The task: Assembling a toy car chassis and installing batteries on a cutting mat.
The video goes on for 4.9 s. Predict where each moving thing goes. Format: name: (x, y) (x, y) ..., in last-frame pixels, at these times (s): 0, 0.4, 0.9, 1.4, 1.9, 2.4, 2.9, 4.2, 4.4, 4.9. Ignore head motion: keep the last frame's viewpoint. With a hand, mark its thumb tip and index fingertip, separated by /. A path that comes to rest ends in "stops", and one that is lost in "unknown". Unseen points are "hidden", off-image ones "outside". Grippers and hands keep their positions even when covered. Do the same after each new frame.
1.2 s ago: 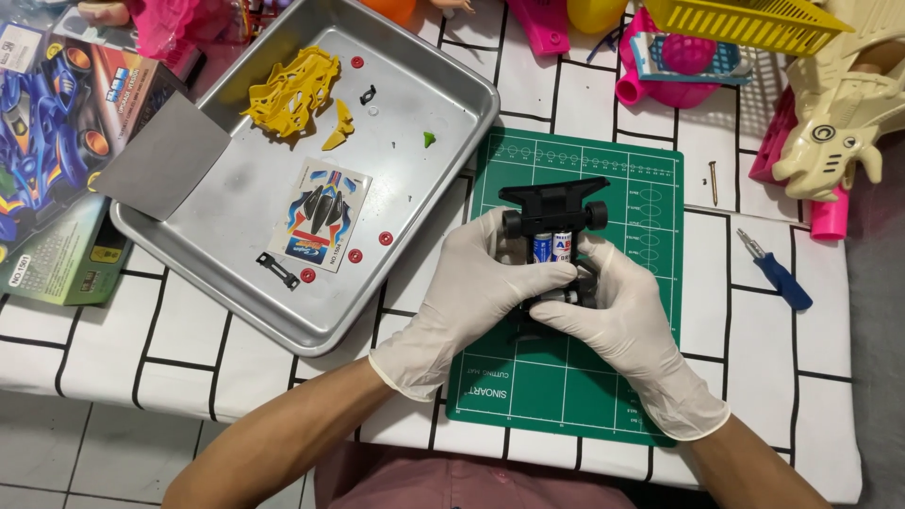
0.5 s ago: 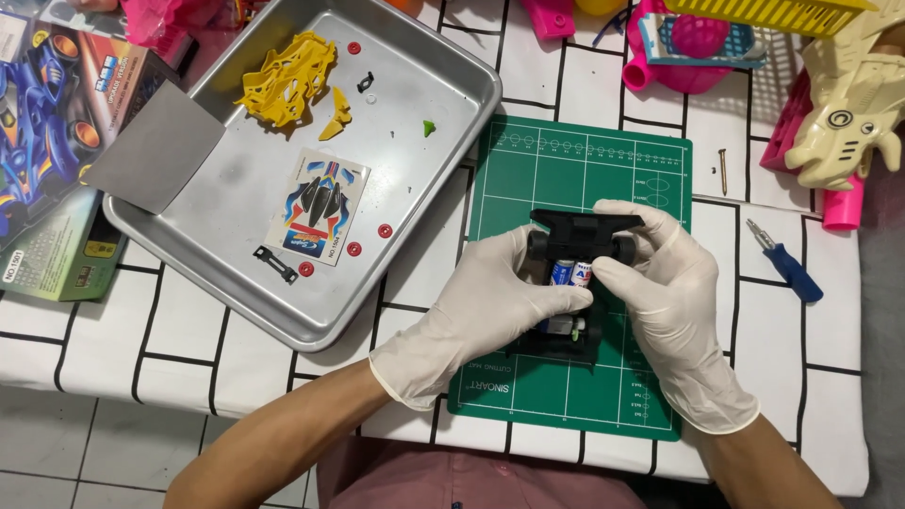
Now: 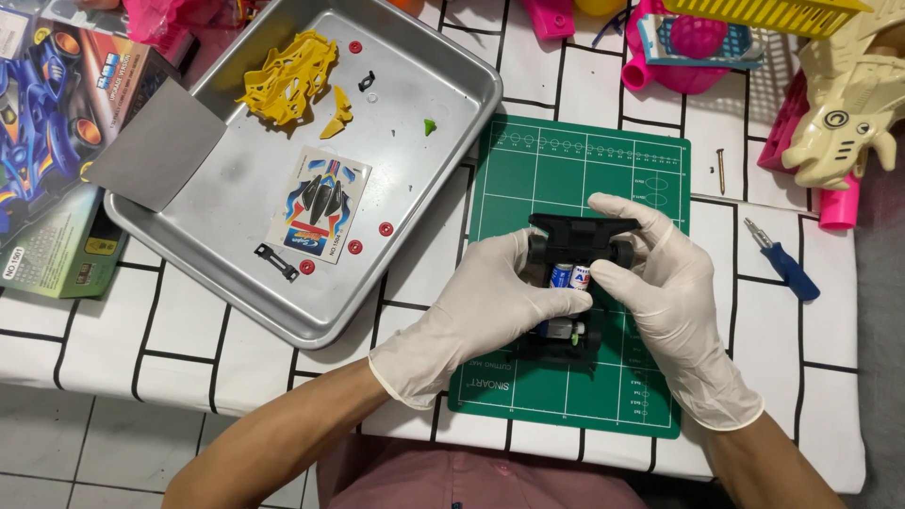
black toy car chassis with batteries: (568, 291) (571, 290) (568, 291) (571, 287) (559, 255) (560, 253) (556, 245) (560, 246) (562, 250) (557, 243)
left hand: (597, 301)/(584, 264) (597, 305)/(581, 274) (590, 300)/(576, 273) (597, 302)/(579, 266) (588, 265)/(562, 231) (585, 266)/(562, 232) (584, 258)/(557, 221) (587, 256)/(557, 225) (590, 261)/(557, 225) (581, 249)/(547, 220)
right hand: (586, 268)/(602, 200) (577, 258)/(605, 198) (571, 261)/(598, 206) (575, 252)/(602, 196) (532, 317)/(535, 284) (523, 305)/(532, 289) (526, 311)/(538, 286) (523, 295)/(534, 275) (521, 290)/(534, 276) (536, 311)/(544, 277)

